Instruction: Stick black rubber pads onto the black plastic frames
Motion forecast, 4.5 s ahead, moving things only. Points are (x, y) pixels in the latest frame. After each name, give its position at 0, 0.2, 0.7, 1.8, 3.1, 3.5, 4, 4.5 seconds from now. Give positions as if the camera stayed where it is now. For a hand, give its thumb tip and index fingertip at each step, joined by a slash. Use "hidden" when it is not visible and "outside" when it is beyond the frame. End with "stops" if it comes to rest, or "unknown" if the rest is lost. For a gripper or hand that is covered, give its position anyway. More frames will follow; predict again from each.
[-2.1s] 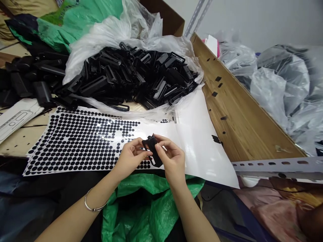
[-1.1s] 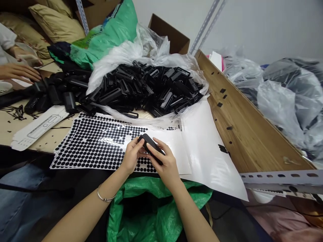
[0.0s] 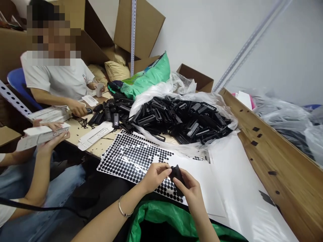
black plastic frame: (177, 178) (175, 225) hidden hidden hidden hidden hidden hidden
black plastic frame: hidden hidden hidden (156, 154) (164, 159) (164, 160) (162, 159) (168, 167)
left hand: (171, 168)/(172, 175) (161, 156)/(165, 165) (157, 152)/(159, 158) (152, 147)/(151, 148) (166, 160)/(161, 156) (166, 161)/(162, 156) (165, 160)/(160, 156) (170, 167)/(165, 161)
right hand: (174, 176)/(173, 167) (170, 210)/(169, 196) unknown

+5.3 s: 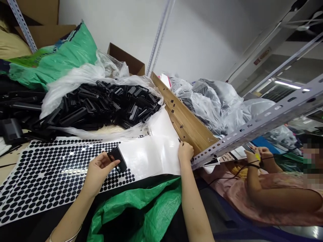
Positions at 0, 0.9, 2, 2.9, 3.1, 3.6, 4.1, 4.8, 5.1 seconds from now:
black rubber pad strip: (180, 141) (165, 140) hidden hidden hidden hidden hidden hidden hidden
left hand: (120, 160)/(113, 159) (125, 158)/(120, 157) (121, 158)/(117, 154) (122, 159)/(117, 154) (121, 159)/(117, 154) (121, 159)/(117, 155) (121, 160)/(117, 156) (125, 162)/(117, 162) (124, 158)/(121, 155)
right hand: (182, 142)/(180, 144) (171, 138)/(166, 139) (120, 150)/(121, 155) (120, 151)/(121, 154) (120, 151)/(121, 155) (120, 151)/(121, 156) (120, 152)/(121, 156) (122, 155)/(127, 160) (124, 156)/(127, 160)

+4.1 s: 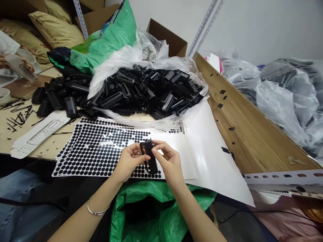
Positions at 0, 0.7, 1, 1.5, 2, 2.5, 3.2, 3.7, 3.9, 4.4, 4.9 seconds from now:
black plastic frame: (149, 156) (151, 153) (152, 152) (152, 154) (155, 154) (154, 153) (161, 161) (160, 160) (159, 160) (157, 163) (162, 179)
left hand: (152, 156)/(147, 150) (156, 159)/(147, 156) (155, 155)/(151, 150) (155, 151)/(152, 150) (154, 150)/(152, 149) (151, 146)/(149, 147) (157, 154)/(154, 154) (158, 157)/(151, 158) (158, 156)/(152, 156) (156, 153)/(152, 155) (168, 179)/(155, 167)
right hand: (152, 148)/(153, 152) (154, 152)/(158, 159) (156, 153)/(158, 159) (158, 154)/(154, 154) (157, 156)/(153, 152) (154, 160)/(161, 141) (163, 152)/(157, 146) (159, 155)/(155, 149) (157, 155)/(156, 150) (155, 161)/(151, 150) (167, 156)/(161, 144)

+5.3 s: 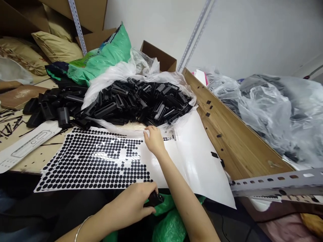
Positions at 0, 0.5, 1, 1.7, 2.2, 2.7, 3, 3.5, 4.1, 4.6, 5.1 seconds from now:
black plastic frame: (154, 199) (153, 212) hidden hidden hidden hidden hidden hidden hidden hidden hidden
black plastic frame: hidden hidden (171, 165) (132, 152) (129, 149) (144, 158) (149, 163) (149, 162) (150, 166) (151, 168) (153, 170)
left hand: (153, 210)/(155, 201) (149, 221)/(157, 210) (155, 225)/(161, 214) (129, 148)/(126, 147) (129, 147)/(124, 143) (145, 159)/(142, 152) (152, 168)/(149, 160) (152, 166)/(149, 160) (155, 174)/(151, 165) (154, 173)/(149, 167) (157, 175)/(152, 170)
right hand: (145, 131)/(144, 129) (154, 129)/(149, 127) (176, 171)/(176, 160) (143, 163)/(145, 150) (147, 179)/(145, 174) (161, 161)/(161, 165) (155, 167)/(155, 168) (155, 164)/(154, 166) (151, 167)/(154, 158) (211, 155)/(217, 152) (208, 154)/(213, 157)

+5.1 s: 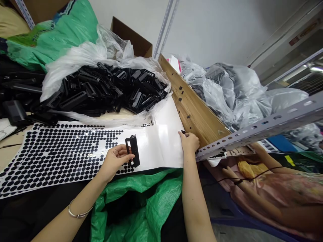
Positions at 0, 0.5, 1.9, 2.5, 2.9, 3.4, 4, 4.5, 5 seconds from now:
black plastic frame: (133, 151) (132, 151) (133, 155) (126, 156) (120, 162) (120, 163) (120, 163) (121, 165) (126, 162)
black rubber pad strip: (184, 132) hidden (142, 149) (138, 152) (133, 154) (132, 156) (135, 153) (134, 154) (137, 154)
left hand: (136, 155)/(132, 152) (136, 154)/(131, 151) (134, 155)/(133, 151) (126, 153)/(128, 147) (134, 154)/(131, 151) stops
right hand: (181, 132)/(185, 134) (189, 133)/(186, 135) (145, 148)/(145, 151) (141, 151)/(141, 153) (135, 152)/(137, 156) (135, 154)/(136, 157) (139, 151)/(139, 155) (136, 153)/(137, 156) (135, 159)/(136, 163)

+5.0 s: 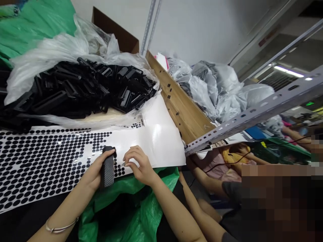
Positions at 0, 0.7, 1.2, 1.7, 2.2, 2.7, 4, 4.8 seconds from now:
black plastic frame: (116, 164) (123, 159) (122, 159) (123, 162) (123, 162) (123, 163) (122, 163) (122, 169)
right hand: (125, 161)/(126, 165) (131, 155)/(134, 157) (128, 154)/(130, 157) (126, 153)/(128, 156) (125, 153)/(127, 156) (125, 154)/(127, 157) (124, 154)/(127, 158) (121, 165)/(118, 151)

